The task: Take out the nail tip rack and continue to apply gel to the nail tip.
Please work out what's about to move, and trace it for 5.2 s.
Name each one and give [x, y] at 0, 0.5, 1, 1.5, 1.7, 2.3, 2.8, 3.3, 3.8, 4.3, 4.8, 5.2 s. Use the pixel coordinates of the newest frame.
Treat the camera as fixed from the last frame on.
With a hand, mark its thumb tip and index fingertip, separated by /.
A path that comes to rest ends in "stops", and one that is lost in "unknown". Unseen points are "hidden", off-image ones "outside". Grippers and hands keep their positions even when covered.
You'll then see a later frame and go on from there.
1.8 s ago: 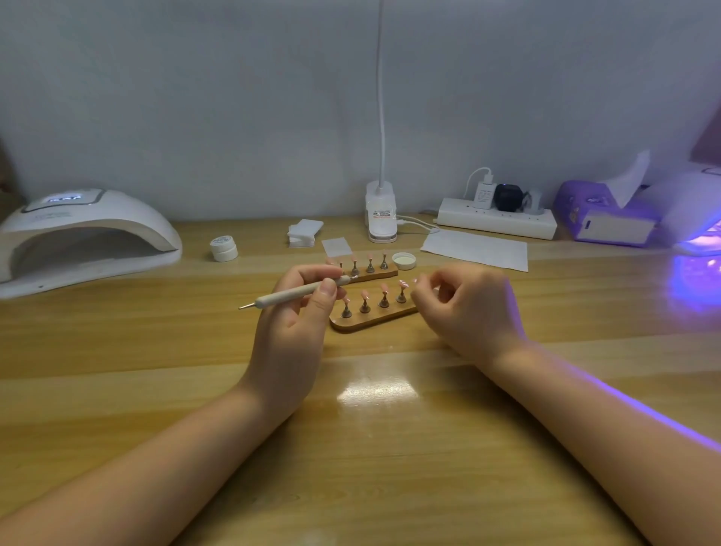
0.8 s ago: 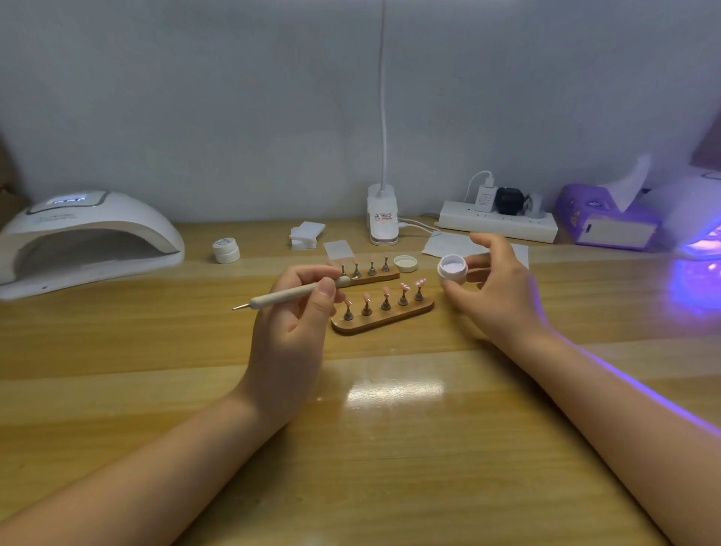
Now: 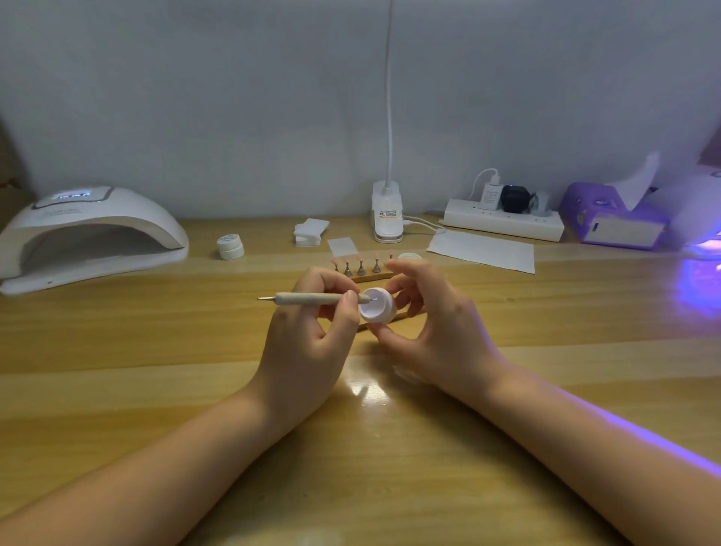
white dotting pen: [315, 298] [316, 297] [294, 291] [316, 298] [307, 295] [299, 284] [282, 267] [279, 269] [277, 269] [285, 280] [288, 281] [302, 283]
small open white gel jar: [376, 305] [375, 304] [373, 302] [372, 304] [371, 303] [374, 301] [375, 301] [376, 300] [393, 278] [462, 273] [455, 281] [456, 276]
left hand: [354, 293]/[356, 293] [351, 290]/[357, 289] [337, 280]/[345, 279] [352, 291]/[357, 291] [344, 284]/[353, 286] [336, 269]/[342, 272] [294, 241]/[313, 269] [303, 259]/[324, 263] [301, 256]/[322, 248] [310, 267]/[331, 260] [314, 270]/[333, 264] [329, 273]/[348, 267]
right hand: [371, 327]/[381, 262] [371, 326]/[381, 263] [369, 324]/[388, 262] [368, 327]/[387, 262] [368, 325]/[387, 261] [365, 323]/[393, 260] [365, 322]/[393, 258] [367, 322]/[394, 258] [380, 296]/[420, 234] [451, 272]/[489, 243] [450, 283]/[479, 244] [399, 303]/[405, 305]

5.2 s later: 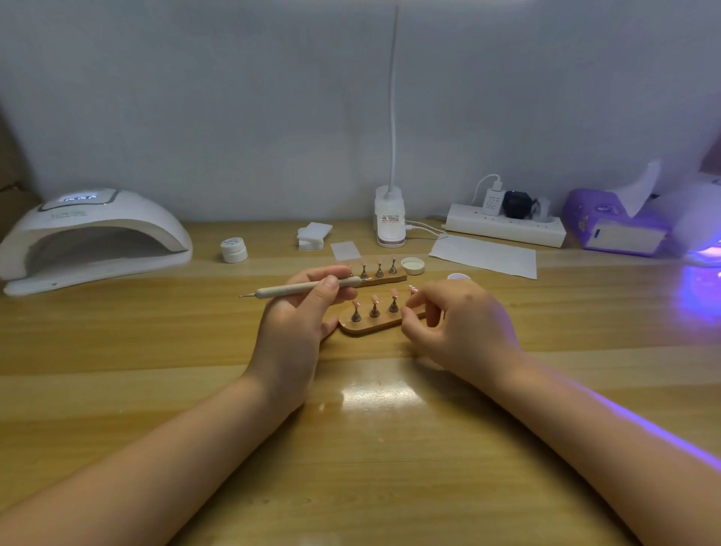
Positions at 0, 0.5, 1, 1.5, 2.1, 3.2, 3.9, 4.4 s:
white dotting pen: [306, 287] [322, 296] [328, 300] [327, 297] [311, 289] [297, 284] [303, 286] [319, 290]
oval wooden nail tip rack: [385, 317] [393, 323] [393, 322] [391, 317] [388, 305] [369, 305] [375, 316] [375, 316]
pink nail tip on metal stand: [393, 302] [404, 304] [401, 305] [405, 303] [410, 291] [407, 300] [409, 313] [391, 301]
left hand: [333, 278]/[352, 272] [361, 285]/[372, 280] [361, 292]/[375, 282] [360, 291]/[375, 287] [340, 277]/[356, 277] [322, 273]/[338, 270] [327, 276]/[345, 274] [350, 281]/[362, 282]
right hand: [402, 307]/[408, 310] [399, 305]/[396, 300] [400, 304]/[395, 299] [406, 306]/[398, 302] [408, 295]/[403, 292] [406, 306]/[404, 307] [403, 316]/[407, 313] [387, 308]/[385, 304]

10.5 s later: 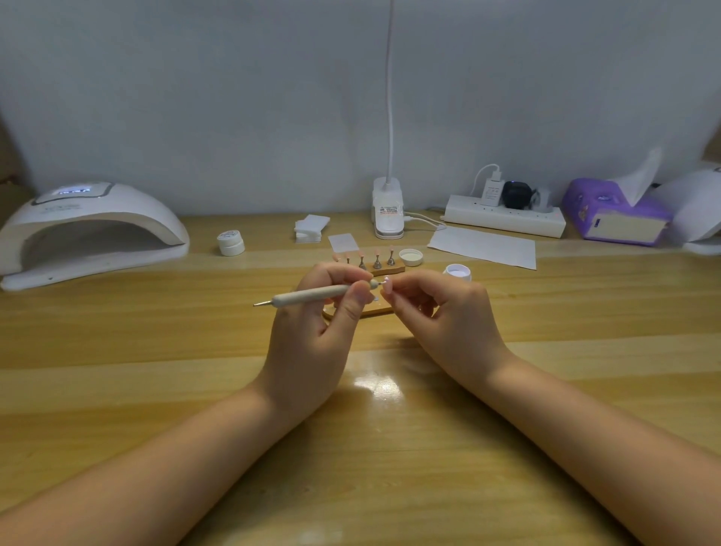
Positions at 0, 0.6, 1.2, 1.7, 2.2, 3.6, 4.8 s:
white dotting pen: [321, 293] [322, 293] [322, 293] [322, 294] [322, 294] [323, 294] [286, 270]
left hand: [364, 282]/[370, 276] [364, 282]/[371, 277] [364, 282]/[371, 277] [365, 282]/[373, 277] [366, 282]/[372, 278] [367, 285]/[373, 283] [318, 258]/[327, 257]

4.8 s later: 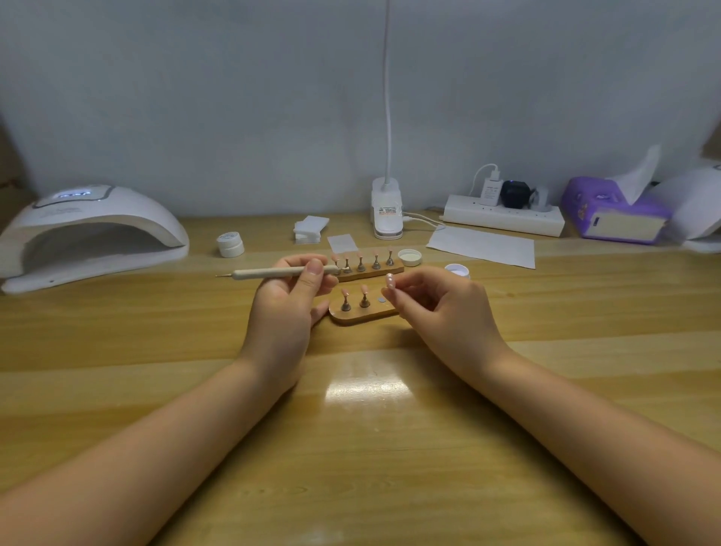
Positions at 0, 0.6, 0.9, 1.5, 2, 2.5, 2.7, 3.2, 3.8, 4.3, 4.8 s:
white dotting pen: [285, 271] [291, 276] [291, 276] [289, 277] [297, 279] [313, 277] [317, 278] [286, 241] [276, 238] [283, 238] [288, 245]
small open white gel jar: [456, 271] [456, 271] [456, 271] [452, 278] [442, 250] [375, 283] [374, 284] [373, 280] [361, 286] [398, 249] [420, 239]
left hand: [316, 259]/[325, 258] [326, 265]/[336, 266] [329, 267]/[337, 269] [326, 268]/[337, 269] [345, 264]/[347, 266] [358, 270]/[361, 261] [361, 271]/[364, 262] [321, 227]/[336, 239] [299, 209]/[319, 237] [314, 228]/[331, 219] [325, 240]/[339, 220]
right hand: [387, 291]/[386, 283] [392, 297]/[393, 291] [403, 289]/[407, 294] [440, 293]/[475, 231] [431, 260]/[475, 202] [376, 303]/[392, 228] [372, 307]/[389, 230] [368, 302]/[393, 222] [352, 310]/[384, 228] [384, 265]/[432, 197] [408, 252]/[454, 194]

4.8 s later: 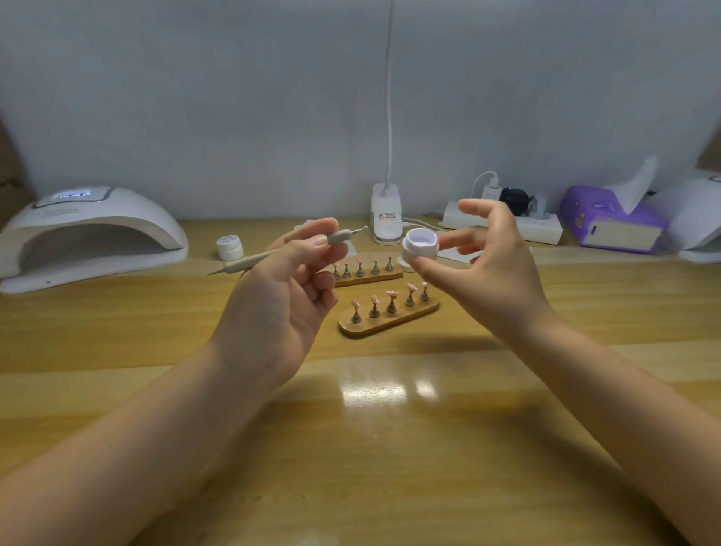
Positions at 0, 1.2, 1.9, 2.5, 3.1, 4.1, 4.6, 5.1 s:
white dotting pen: [288, 250] [288, 292] [294, 292] [297, 262] [312, 299] [315, 298] [315, 299] [307, 291]
small open white gel jar: [420, 245] [461, 281] [461, 281] hidden hidden hidden hidden hidden
pink nail tip on metal stand: [391, 302] [391, 302] [388, 307] [400, 268] [390, 259] stops
left hand: [325, 246]/[340, 226] [321, 281]/[333, 271] [324, 282]/[339, 274] [339, 253]/[354, 244] [355, 272]/[371, 268] [354, 273]/[370, 271] [355, 272]/[371, 270] [349, 266]/[362, 258]
right hand: [407, 259]/[454, 202] [398, 305]/[391, 303] [387, 307]/[382, 299] [400, 280]/[397, 269] [390, 271]/[389, 256] stops

